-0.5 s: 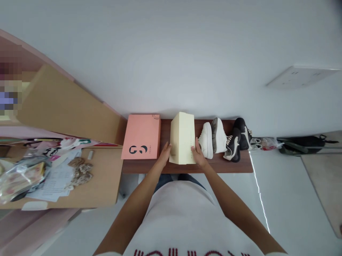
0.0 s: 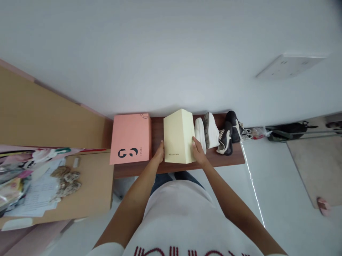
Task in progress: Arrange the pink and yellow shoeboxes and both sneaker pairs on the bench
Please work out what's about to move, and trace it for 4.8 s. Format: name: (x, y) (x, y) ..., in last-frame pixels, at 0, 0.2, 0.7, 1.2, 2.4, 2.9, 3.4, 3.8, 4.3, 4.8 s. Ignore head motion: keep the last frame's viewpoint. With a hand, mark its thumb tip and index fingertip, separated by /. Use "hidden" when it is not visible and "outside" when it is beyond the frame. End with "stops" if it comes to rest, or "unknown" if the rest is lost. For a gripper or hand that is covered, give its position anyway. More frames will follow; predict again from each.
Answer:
pale yellow shoebox: (179, 137) (179, 137) (174, 136) (171, 135) (169, 133) stops
white sneaker: (199, 134) (199, 134) (199, 134) (199, 134) (199, 134) (197, 136) (198, 135) (197, 132) (194, 129) (192, 129)
right hand: (193, 144)/(193, 137) (187, 147)/(193, 137) (183, 146)/(182, 140) (179, 143)/(179, 138) (207, 138)/(205, 137) (211, 144)/(214, 138) (212, 146)/(213, 142) (212, 144)/(212, 141) (207, 143)/(208, 143) (206, 142)/(207, 142)

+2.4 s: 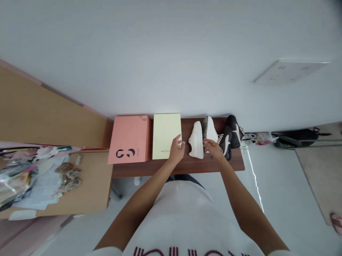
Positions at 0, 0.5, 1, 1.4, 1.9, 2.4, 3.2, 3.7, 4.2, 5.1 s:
white sneaker: (196, 139) (196, 139) (196, 139) (195, 135) (192, 132) (190, 133) stops
black sneaker with white stripe: (225, 143) (225, 143) (225, 143) (225, 143) (225, 143) (225, 143) (225, 143) (225, 143) (224, 142) (223, 132)
left hand: (183, 143)/(180, 135) (197, 158)/(193, 152) (198, 156)/(194, 150) (199, 151)/(198, 148) (196, 148)/(197, 146) (195, 148)/(195, 147) (195, 150)/(194, 148) (208, 149)/(207, 146) (224, 162)/(222, 156) (230, 146)/(228, 146)
right hand: (204, 142)/(203, 141) (209, 149)/(212, 143) (210, 151)/(212, 146) (209, 148)/(210, 145) (205, 147)/(206, 147) (204, 146)/(205, 146) (204, 149)/(205, 148) (220, 144)/(219, 144) unknown

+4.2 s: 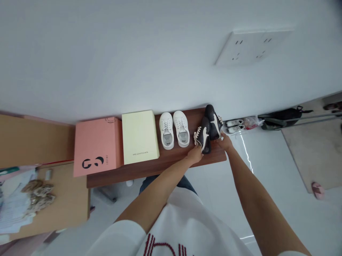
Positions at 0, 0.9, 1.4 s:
black sneaker with white stripe: (203, 135) (202, 125) (201, 124)
left hand: (203, 156)/(201, 150) (206, 140)/(206, 140) (206, 138)/(206, 138)

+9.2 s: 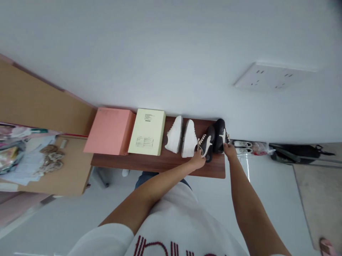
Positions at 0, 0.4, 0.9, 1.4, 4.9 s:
pink shoebox: (110, 131) (110, 131) (110, 131) (110, 131) (98, 132)
left hand: (206, 159)/(203, 152) (146, 166)/(150, 163) (78, 157)/(79, 162) (76, 153)/(81, 147) (77, 136)/(91, 136)
right hand: (224, 144)/(223, 147) (198, 154)/(200, 150) (119, 160)/(123, 155) (109, 163)/(113, 160) (111, 139)/(117, 142)

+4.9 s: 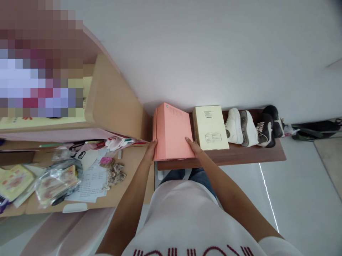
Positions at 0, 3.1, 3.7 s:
right hand: (186, 137)/(183, 140) (185, 137)/(185, 132) (185, 137)/(184, 133)

